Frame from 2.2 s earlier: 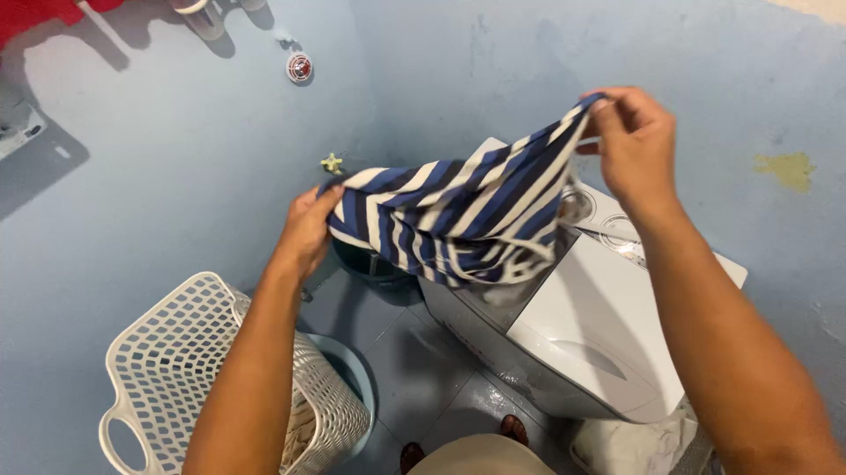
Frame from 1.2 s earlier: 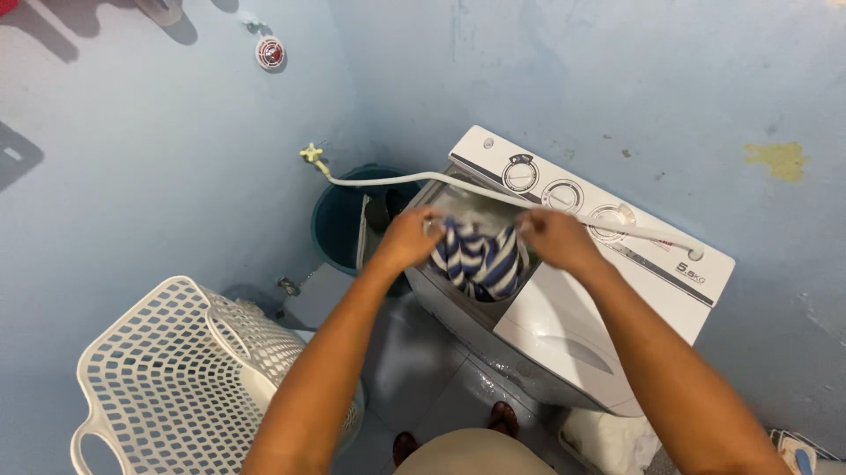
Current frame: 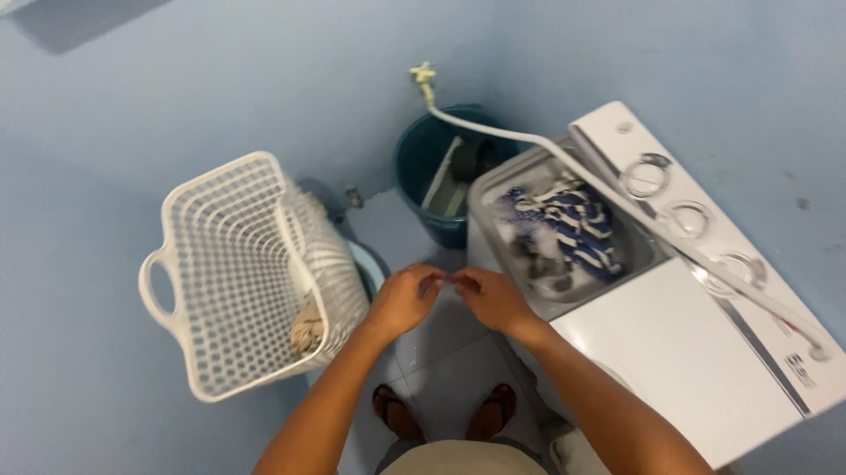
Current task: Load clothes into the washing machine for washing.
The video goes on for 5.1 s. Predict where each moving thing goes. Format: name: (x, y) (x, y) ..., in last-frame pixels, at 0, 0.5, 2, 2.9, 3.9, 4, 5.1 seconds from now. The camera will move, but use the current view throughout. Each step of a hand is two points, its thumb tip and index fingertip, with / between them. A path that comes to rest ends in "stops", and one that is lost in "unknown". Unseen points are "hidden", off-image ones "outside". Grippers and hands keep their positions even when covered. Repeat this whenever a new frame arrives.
beige shirt: (307, 327) (307, 327) (307, 327) (282, 330) (203, 267) (218, 264) (520, 254)
left hand: (439, 282)/(442, 276) (275, 289)/(283, 280) (261, 380)/(253, 365) (261, 383)/(258, 384) (196, 318)/(117, 296) (211, 314)/(153, 275) (388, 201)/(381, 210)
right hand: (458, 286)/(452, 280) (326, 291)/(321, 287) (330, 305)/(304, 288) (264, 351)/(274, 319) (223, 214)/(224, 212) (223, 214)/(221, 202) (758, 224)/(748, 209)

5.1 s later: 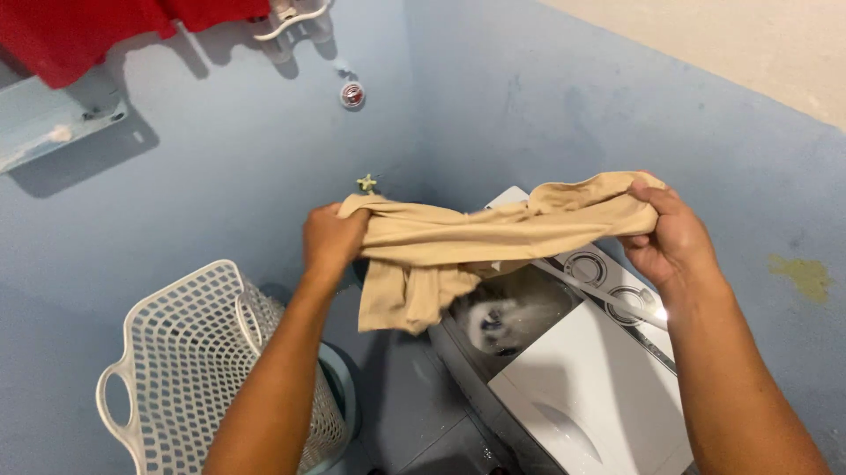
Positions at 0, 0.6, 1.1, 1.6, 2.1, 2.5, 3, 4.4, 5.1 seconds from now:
beige shirt: (476, 240) (498, 267) (510, 257) (507, 259) (466, 271) (435, 235) (445, 218) (482, 217) (511, 250)
left hand: (364, 210)/(360, 221) (413, 212)/(401, 187) (510, 321)/(506, 284) (498, 310)/(495, 307) (460, 218)/(469, 224) (428, 164)/(455, 177) (379, 141)/(410, 150) (419, 135)/(421, 142) (504, 202)/(501, 206)
right hand: (636, 182)/(631, 177) (596, 169)/(592, 157) (559, 174)/(553, 168) (564, 165)/(558, 157) (537, 248)/(536, 232) (465, 301)/(491, 257) (564, 186)/(567, 193) (649, 103)/(639, 112) (582, 212)/(573, 219)

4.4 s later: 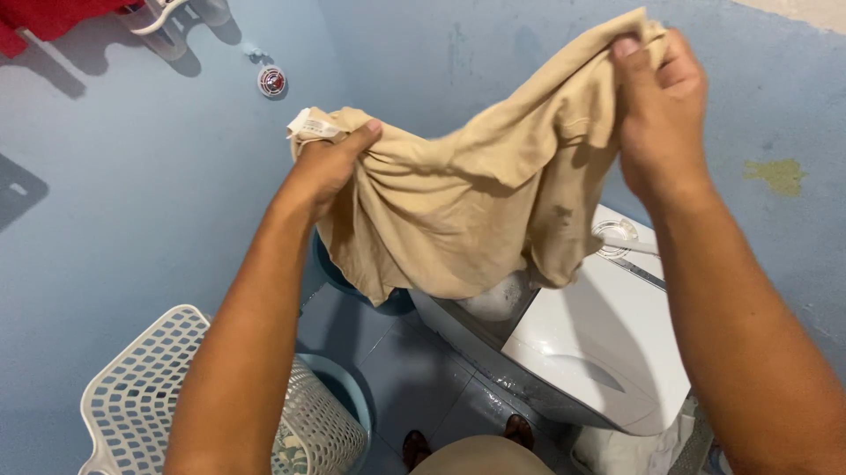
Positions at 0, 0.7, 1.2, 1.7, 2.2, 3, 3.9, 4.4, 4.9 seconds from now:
beige shirt: (469, 198) (499, 227) (480, 294) (483, 291) (487, 277) (476, 266) stops
left hand: (377, 123)/(377, 130) (481, 175)/(475, 179) (459, 267)/(445, 262) (446, 267)/(434, 271) (430, 272)/(412, 274) (440, 317)/(440, 310) (343, 382)/(344, 369) (252, 448)/(249, 435) outside/(268, 460)
right hand: (624, 38)/(613, 50) (563, 167)/(555, 177) (526, 285)/(533, 273) (528, 303)/(524, 295) (521, 310)/(518, 302) (492, 329)/(484, 313) (384, 370)/(374, 351) (283, 432)/(275, 426) (277, 427)/(277, 427)

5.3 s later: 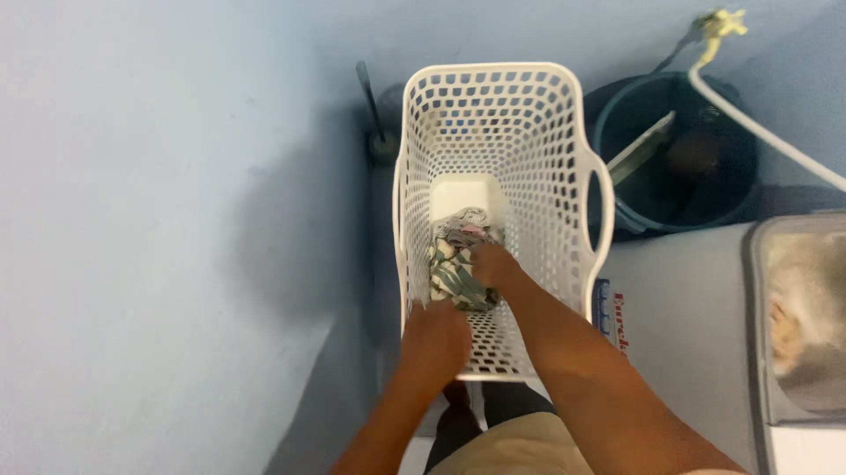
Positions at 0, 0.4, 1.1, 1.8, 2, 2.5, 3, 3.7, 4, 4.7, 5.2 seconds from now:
green and cream striped shorts: (456, 274) (455, 265) (468, 252) (756, 408) outside outside outside outside outside outside outside
left hand: (459, 330)/(450, 340) (466, 344)/(457, 344) (460, 303)/(461, 293) (546, 239)/(565, 203) (659, 282)/(689, 220) outside outside outside outside outside outside
right hand: (473, 265)/(472, 256) (459, 275)/(461, 270) (479, 248)/(482, 247) outside outside outside outside outside outside outside outside

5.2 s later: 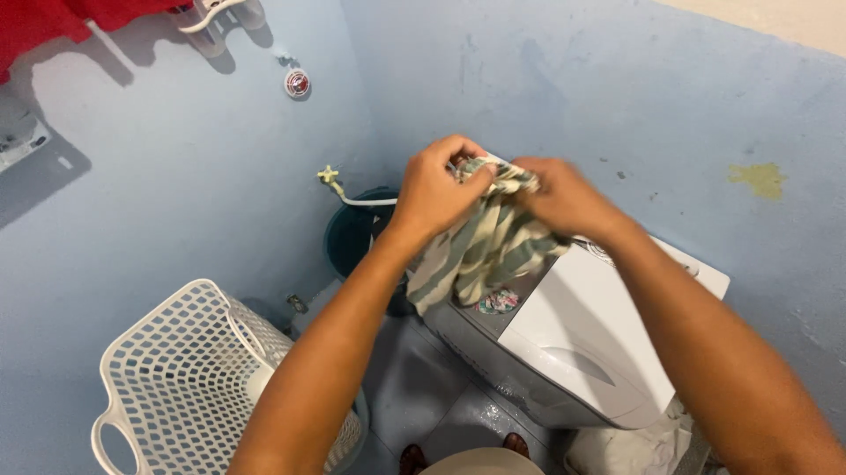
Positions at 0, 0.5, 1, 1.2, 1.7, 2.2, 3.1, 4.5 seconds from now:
green and cream striped shorts: (486, 237) (515, 211) (526, 176) (528, 179) (495, 197) (455, 209) (444, 215) (468, 229)
left hand: (490, 169)/(477, 162) (499, 262)/(478, 213) (441, 172)/(452, 148) (449, 175)/(456, 156) (427, 168)/(428, 159) (390, 171)/(390, 162) (382, 181)/(381, 172) (423, 181)/(421, 173)
right hand: (512, 199)/(500, 186) (523, 150)/(495, 137) (606, 134)/(579, 112) (602, 142)/(583, 118) (572, 185)/(564, 163) (539, 204)/(525, 190) (524, 210)/(518, 197) (535, 242)/(532, 221)

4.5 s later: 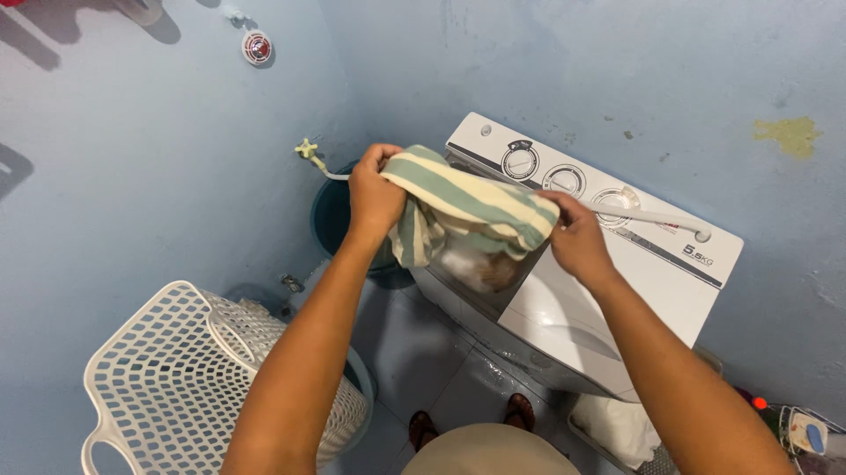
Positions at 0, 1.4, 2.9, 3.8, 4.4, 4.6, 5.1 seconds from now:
green and cream striped shorts: (463, 208) (498, 229) (469, 228) (469, 228) (469, 228) (469, 228) hidden
left hand: (408, 164)/(404, 155) (449, 223)/(445, 195) (424, 278)/(427, 276) (204, 471)/(204, 457) outside outside outside
right hand: (537, 219)/(532, 196) (559, 224)/(552, 204) (510, 264)/(500, 254) (225, 439)/(212, 443) (300, 409)/(292, 397) (313, 405)/(300, 392) (314, 411)/(280, 393)

